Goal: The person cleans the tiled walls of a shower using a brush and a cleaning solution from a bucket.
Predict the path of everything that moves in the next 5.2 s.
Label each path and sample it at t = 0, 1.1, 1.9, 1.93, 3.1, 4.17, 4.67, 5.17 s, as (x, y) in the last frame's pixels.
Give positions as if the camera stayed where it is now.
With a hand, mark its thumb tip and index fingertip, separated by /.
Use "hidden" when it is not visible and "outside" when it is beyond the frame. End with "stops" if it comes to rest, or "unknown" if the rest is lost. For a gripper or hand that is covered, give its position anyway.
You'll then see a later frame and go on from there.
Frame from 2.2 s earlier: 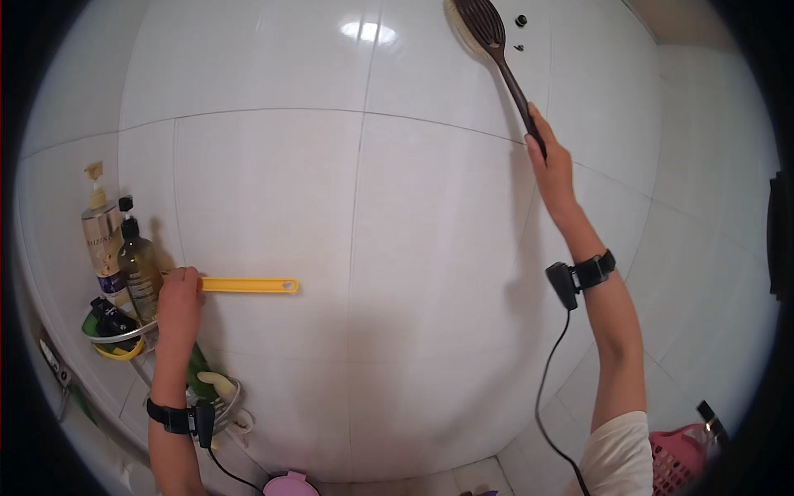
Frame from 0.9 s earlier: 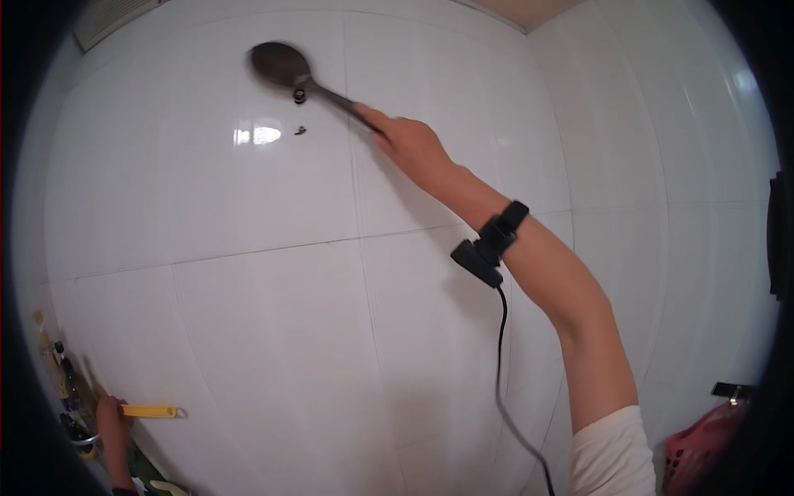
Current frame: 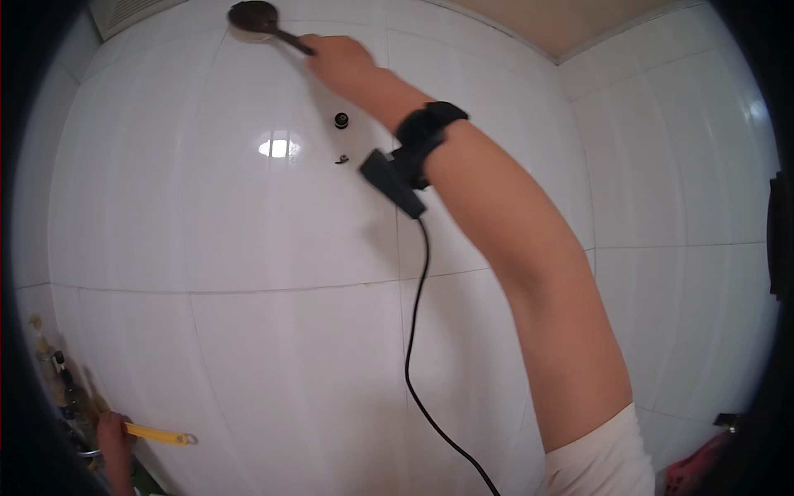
brown long-handled scrub brush: (275, 31) (110, 91) (103, 150) (92, 173) (553, 100) (572, 151) (558, 200) (447, 255)
yellow long-handled brush: (146, 433) (154, 437) (156, 437) (157, 436) hidden hidden hidden (126, 420)
right hand: (314, 59)/(306, 46) (136, 107)/(137, 99) (143, 180)/(138, 161) (142, 190)/(136, 171) (551, 119)/(550, 111) (578, 193)/(580, 177) (577, 258)/(580, 234) (512, 306)/(500, 285)

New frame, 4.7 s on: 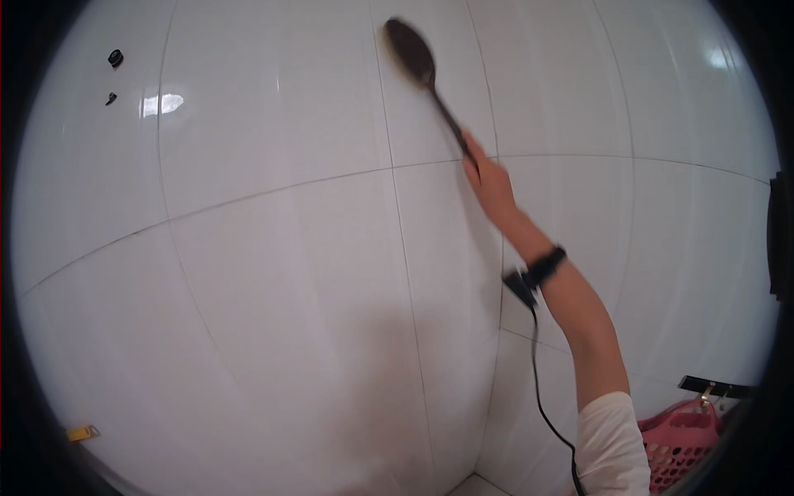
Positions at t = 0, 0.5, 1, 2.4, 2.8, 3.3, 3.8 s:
brown long-handled scrub brush: (432, 89) (253, 172) outside (309, 435) (255, 345) (163, 302) (90, 378)
right hand: (467, 164)/(468, 132) (356, 231)/(324, 203) (347, 9)/outside (399, 415)/(365, 421) (333, 409)/(306, 394) (243, 387)/(208, 360) (158, 405)/(117, 393)

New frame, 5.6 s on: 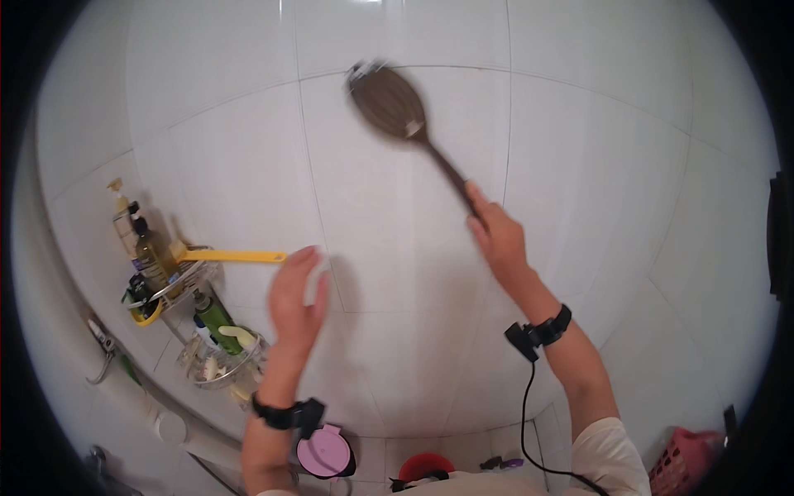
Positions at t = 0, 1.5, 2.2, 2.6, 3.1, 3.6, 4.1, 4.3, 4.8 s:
brown long-handled scrub brush: (424, 140) (185, 203) (169, 189) (165, 187) (192, 217) (188, 222) (169, 169) (187, 210) (182, 204)
left hand: (318, 276)/(315, 258) (192, 210)/(207, 205) (176, 199)/(193, 199) (177, 199)/(195, 198) (209, 221)/(224, 217) (204, 211)/(224, 203) (189, 156)/(209, 157) (203, 194)/(226, 194) (197, 189)/(218, 188)
right hand: (472, 220)/(473, 186) (495, 325)/(487, 302) (503, 329)/(496, 306) (481, 324)/(471, 303) (328, 275)/(303, 239) (244, 223)/(220, 218) (220, 188)/(200, 176) (238, 216)/(217, 208) (233, 216)/(212, 207)

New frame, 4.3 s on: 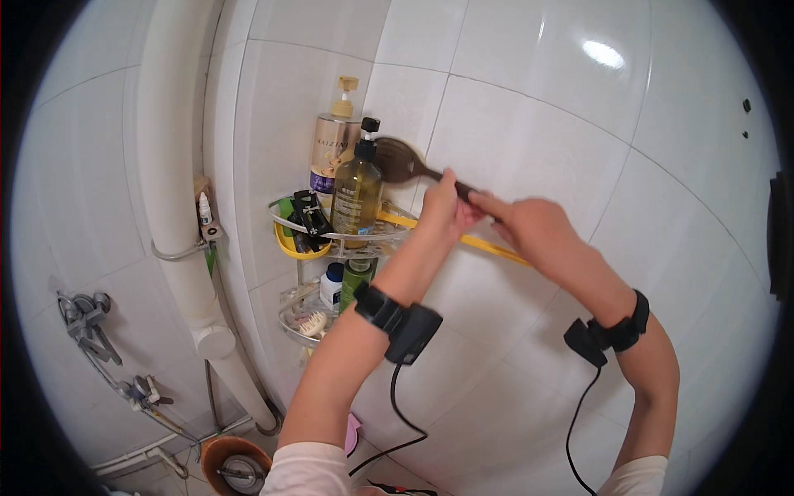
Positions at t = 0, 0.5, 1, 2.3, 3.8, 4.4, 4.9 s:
brown long-handled scrub brush: (428, 172) (427, 162) (418, 164) (499, 92) (654, 317) (547, 365) (557, 342)
left hand: (447, 166)/(470, 182) (442, 156)/(466, 171) (439, 161)/(461, 177) (523, 107)/(539, 137) (614, 373)/(614, 358) (406, 334)/(410, 336) (399, 322)/(401, 327)
right hand: (502, 226)/(482, 200) (499, 222)/(477, 195) (492, 216)/(470, 193) (566, 195)/(557, 153) (639, 372)/(642, 362) (573, 393)/(583, 390) (565, 383)/(570, 386)

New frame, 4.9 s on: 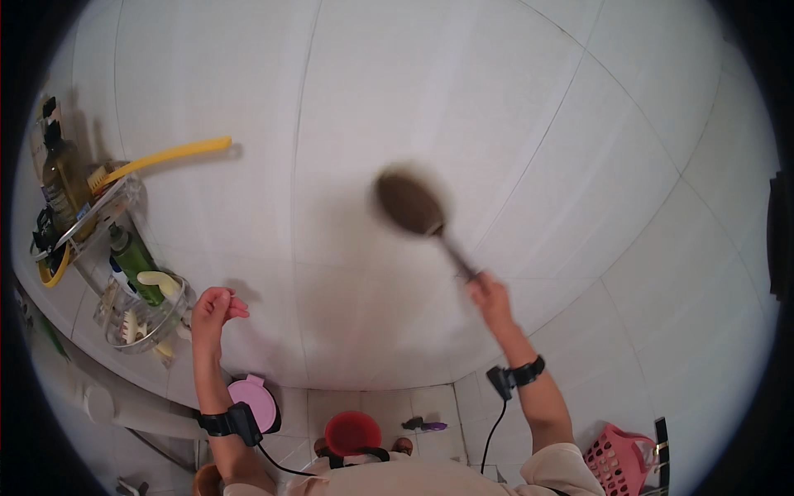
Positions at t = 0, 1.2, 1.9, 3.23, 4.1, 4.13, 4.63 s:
brown long-handled scrub brush: (439, 236) (526, 164) (395, 297) (595, 205) (501, 272) (503, 265) (503, 205)
left hand: (224, 291)/(231, 294) (194, 322)/(202, 323) (294, 330)/(298, 326) (398, 330)/(398, 327) (480, 321)/(477, 316) (489, 319)/(486, 313) (504, 270)/(502, 268)
right hand: (470, 284)/(478, 285) (506, 239)/(503, 253) (457, 318)/(465, 301) (573, 260)/(568, 269) (523, 311)/(527, 315) (523, 307)/(525, 311) (513, 310)/(515, 295)

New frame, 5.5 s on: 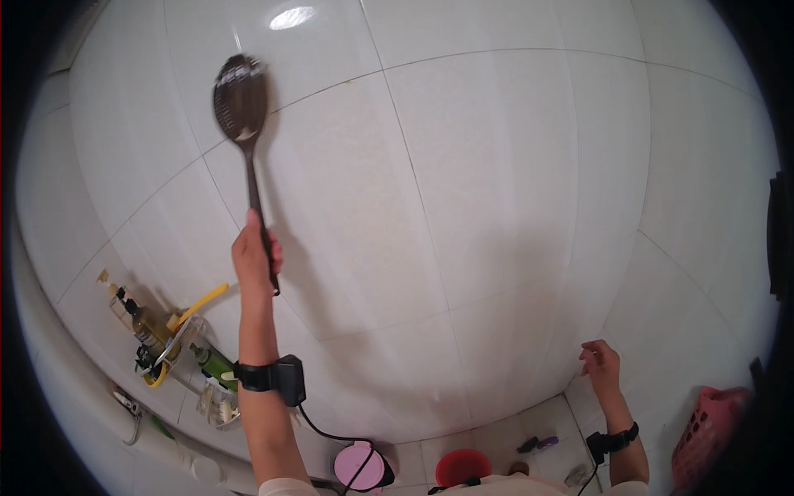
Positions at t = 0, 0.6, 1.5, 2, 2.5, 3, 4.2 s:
brown long-handled scrub brush: (248, 155) (269, 191) (362, 177) (359, 170) (481, 116) (477, 132) (589, 228)
left hand: (264, 213)/(280, 247) (258, 239)/(267, 273) (345, 239)/(355, 280) (344, 235)/(358, 271) (444, 159)/(440, 202) (459, 187)/(453, 223) (566, 265)/(548, 277)
right hand: (585, 354)/(584, 350) (592, 354)/(590, 350) (596, 326)/(591, 322) (606, 321)/(601, 318) (616, 324)/(611, 319) (621, 329)/(617, 324) (656, 367)/(656, 362)

